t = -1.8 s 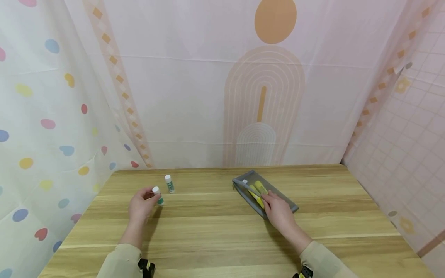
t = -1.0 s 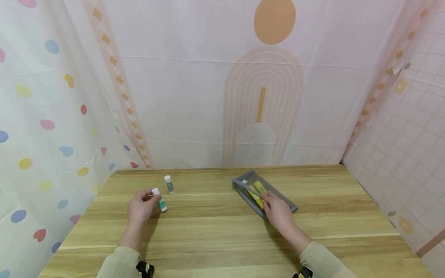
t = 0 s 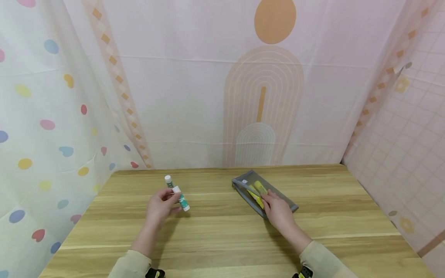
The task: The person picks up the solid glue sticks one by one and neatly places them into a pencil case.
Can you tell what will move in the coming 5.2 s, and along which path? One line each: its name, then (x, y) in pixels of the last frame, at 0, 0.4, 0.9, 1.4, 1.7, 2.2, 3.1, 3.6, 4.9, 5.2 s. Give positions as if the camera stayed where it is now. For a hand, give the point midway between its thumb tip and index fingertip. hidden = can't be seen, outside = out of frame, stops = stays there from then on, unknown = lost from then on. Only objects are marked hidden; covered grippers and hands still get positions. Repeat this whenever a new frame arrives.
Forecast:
white and green glue stick: hidden (191, 201) (201, 202) (217, 204) (226, 204) (235, 202) (248, 202) (251, 200) (256, 199) (256, 199)

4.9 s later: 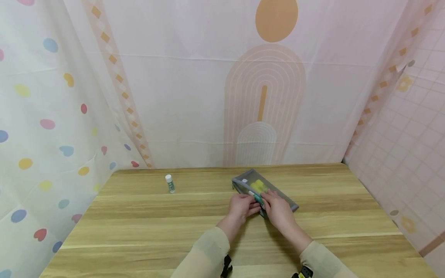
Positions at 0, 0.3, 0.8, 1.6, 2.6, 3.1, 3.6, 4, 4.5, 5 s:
left hand: (244, 197) (243, 197) (238, 197) (235, 195) (230, 195) (227, 194) (219, 192) (208, 187) (194, 183) (175, 174)

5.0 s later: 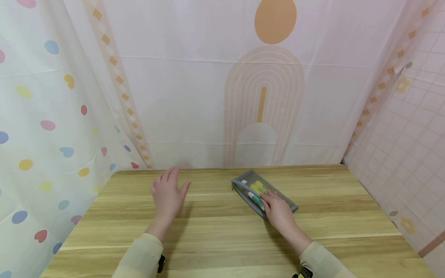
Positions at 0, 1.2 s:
left hand: (175, 175) (154, 175)

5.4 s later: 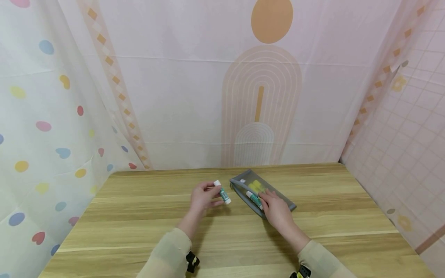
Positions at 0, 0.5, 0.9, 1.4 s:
white and green glue stick: (222, 192) (233, 194) (241, 199) (247, 200)
left hand: (210, 185) (220, 187) (228, 191) (233, 193)

